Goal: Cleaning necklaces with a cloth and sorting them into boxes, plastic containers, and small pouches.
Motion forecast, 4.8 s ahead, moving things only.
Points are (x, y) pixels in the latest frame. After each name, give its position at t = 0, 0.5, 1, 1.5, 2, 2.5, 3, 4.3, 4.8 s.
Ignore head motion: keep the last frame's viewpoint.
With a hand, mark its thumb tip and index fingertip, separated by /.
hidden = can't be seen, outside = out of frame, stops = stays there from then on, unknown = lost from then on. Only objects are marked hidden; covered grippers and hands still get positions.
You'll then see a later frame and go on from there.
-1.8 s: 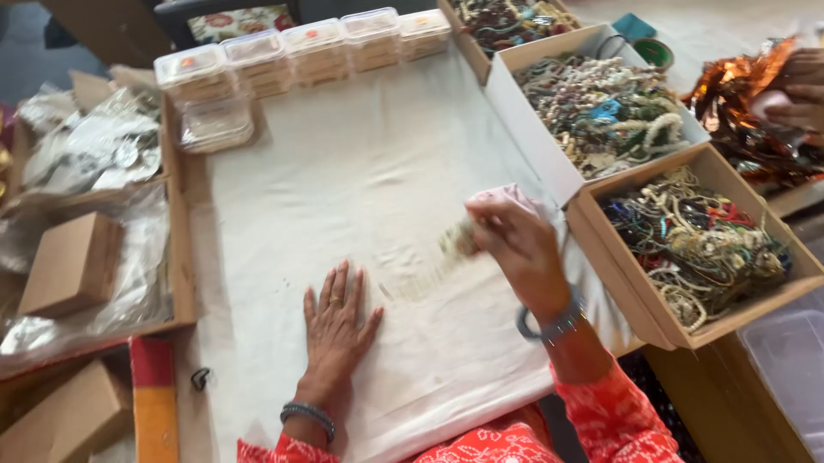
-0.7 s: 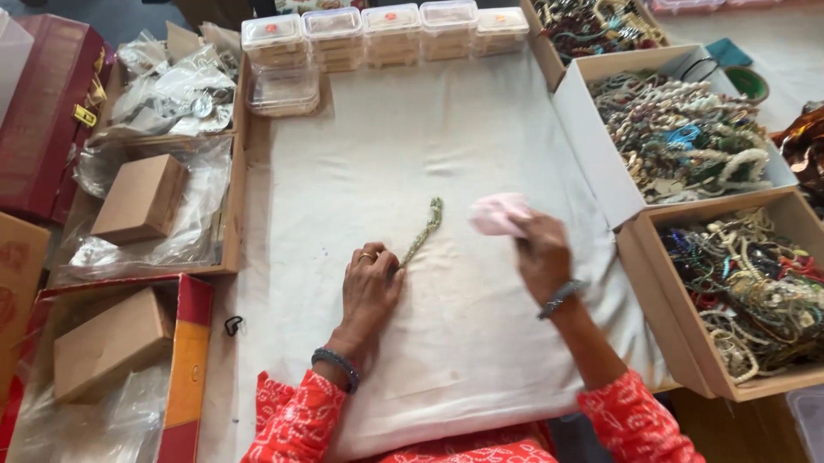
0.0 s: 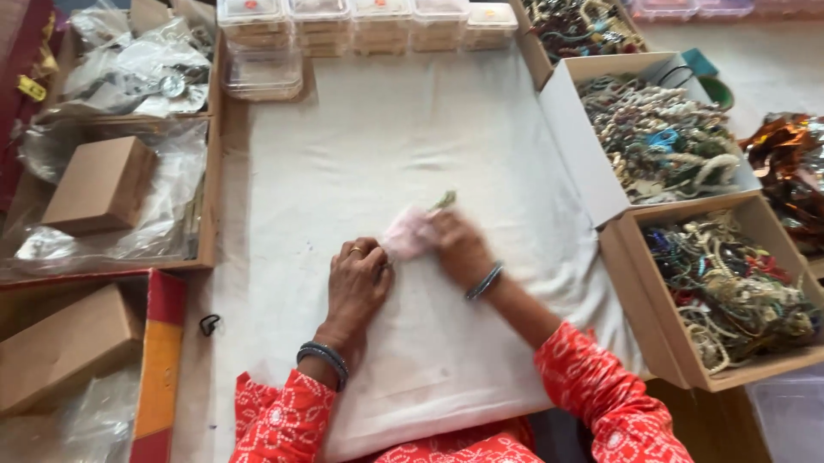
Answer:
pale green bead necklace: (443, 202) (408, 248) (425, 234) (416, 269) (434, 224) (423, 235) (422, 240) (444, 206) (464, 191)
pink cloth: (409, 231) (438, 212) (465, 200) (488, 191) (485, 190) (461, 185) (451, 192) (497, 189) (498, 190)
left hand: (387, 268)/(384, 261) (388, 276)/(389, 268) (397, 276)/(387, 276) (440, 218)/(434, 212) (456, 296)/(450, 258) (417, 303)/(414, 274) (414, 303)/(412, 276) (443, 209)/(437, 200) (454, 187)/(469, 173)
right hand: (440, 238)/(416, 229) (467, 217)/(450, 206) (490, 216)/(471, 198) (509, 208)/(493, 184) (505, 208)/(489, 184) (484, 196)/(467, 176) (468, 201)/(454, 186) (498, 210)/(502, 186) (496, 210)/(501, 187)

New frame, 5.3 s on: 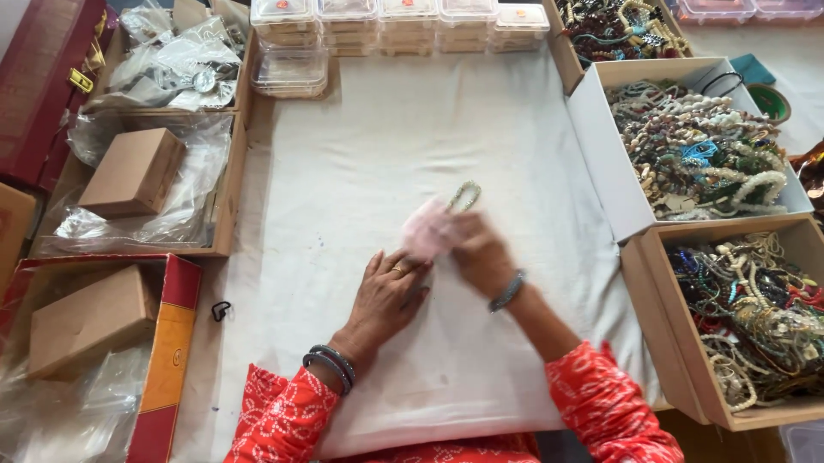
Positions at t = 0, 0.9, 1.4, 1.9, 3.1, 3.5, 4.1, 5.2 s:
pale green bead necklace: (461, 201) (450, 233) (451, 235) (449, 238) (452, 239) (474, 222) (474, 203) (466, 210)
pink cloth: (429, 230) (493, 197) (496, 194) (496, 199) (514, 196) (513, 193) (511, 195) (429, 249)
left hand: (426, 292)/(427, 262) (422, 300)/(429, 268) (422, 299)/(427, 270) (419, 296)/(425, 270) (414, 260)/(412, 251) (460, 225)/(454, 214) (461, 200)/(471, 189) (416, 292)/(420, 272)
right hand: (456, 236)/(434, 224) (513, 212)/(499, 191) (518, 212)/(502, 189) (512, 211)/(500, 193) (531, 213)/(521, 189) (520, 211)/(520, 185) (520, 211)/(518, 186) (448, 246)/(420, 252)

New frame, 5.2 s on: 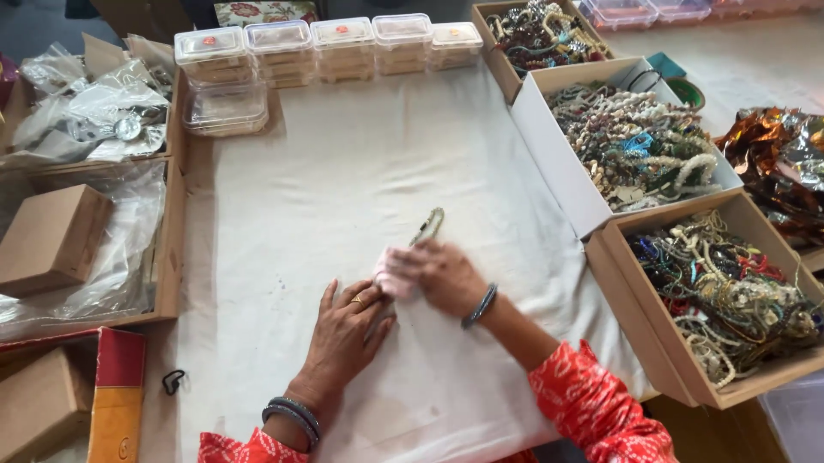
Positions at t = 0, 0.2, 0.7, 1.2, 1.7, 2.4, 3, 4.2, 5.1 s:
pale green bead necklace: (427, 229) (414, 261) (412, 263) (393, 262) (422, 239) (411, 244) (408, 255) (435, 245) (402, 260)
pink cloth: (395, 273) (455, 212) (455, 212) (468, 216) (469, 213) (467, 214) (464, 207) (394, 290) hidden
left hand: (387, 320)/(388, 298) (388, 317)/(389, 295) (387, 312)/(389, 299) (360, 287)/(348, 285) (420, 226)/(408, 219) (383, 307)/(387, 289) (375, 304)/(375, 297) (376, 298)/(376, 290) (41, 442)/outside
right hand: (414, 267)/(386, 277) (470, 223)/(446, 205) (477, 222)/(457, 205) (486, 230)/(470, 204) (467, 221)/(472, 202) (466, 224)/(471, 206) (465, 215)/(456, 196) (420, 285)/(398, 267) unknown

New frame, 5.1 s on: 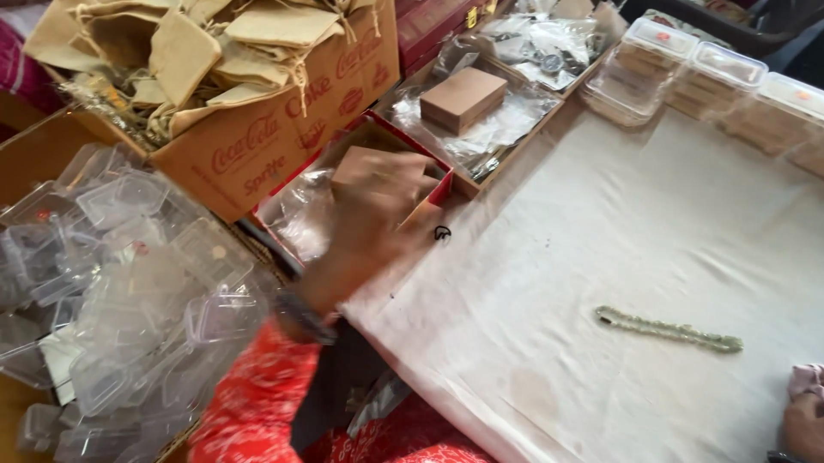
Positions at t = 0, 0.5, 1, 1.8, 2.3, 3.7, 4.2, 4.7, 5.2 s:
pink cloth: hidden hidden (803, 392) (816, 399) (788, 371) (622, 271) (665, 306) (657, 275) (663, 279)
clear hinged plastic container: (227, 316) (227, 316) (243, 310) (607, 245) (600, 245) (622, 253) (624, 285) (633, 285) (636, 290)
left hand: (435, 213)/(433, 180) (202, 259)/(192, 249) (254, 326)/(233, 294) (586, 234)/(582, 242) (581, 223)/(588, 216) (600, 239)/(615, 259) (603, 240)/(633, 239) (630, 279)/(648, 266) (626, 277)/(646, 261)

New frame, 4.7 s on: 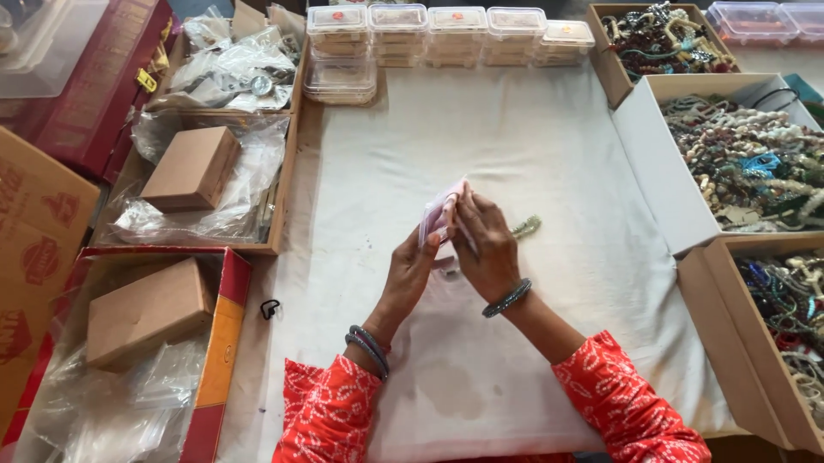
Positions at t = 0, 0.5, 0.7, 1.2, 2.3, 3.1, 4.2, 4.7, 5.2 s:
pink cloth: (451, 212) (460, 209) (447, 240) (457, 230) (446, 274) (477, 267) (620, 280) stops
clear hinged plastic container: (438, 238) (442, 240) (435, 235) (426, 231) (445, 239) (412, 221) (328, 206) stops
left hand: (433, 235)/(441, 209) (430, 234)/(437, 207) (426, 239)/(431, 205) (396, 224)/(403, 195) (420, 231)/(427, 206) (379, 218)/(391, 206) (450, 409)/(436, 348) unknown
right hand: (452, 223)/(458, 189) (473, 227)/(467, 196) (447, 251)/(446, 235) (468, 242)/(458, 217) (431, 276)/(415, 260) (482, 277)/(472, 268) (601, 239)/(601, 214) (484, 240)/(485, 215) (486, 245)/(485, 225)

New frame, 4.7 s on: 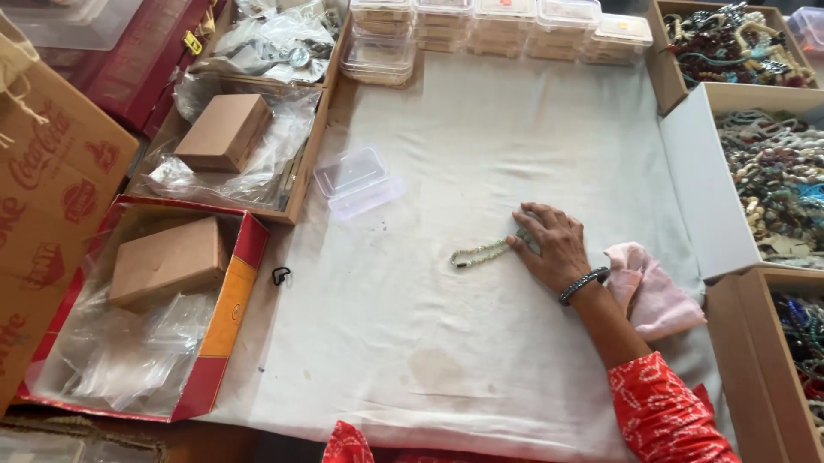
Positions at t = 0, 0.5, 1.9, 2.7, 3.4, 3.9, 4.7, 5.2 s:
small clear plastic pouch: hidden hidden (482, 239) (500, 242) (481, 245) (494, 245) (492, 242) (496, 255)
right hand: (511, 238)/(516, 213) (513, 244)/(515, 223) (495, 250)/(499, 228) (524, 238)/(518, 232) (499, 255)/(499, 237) stops

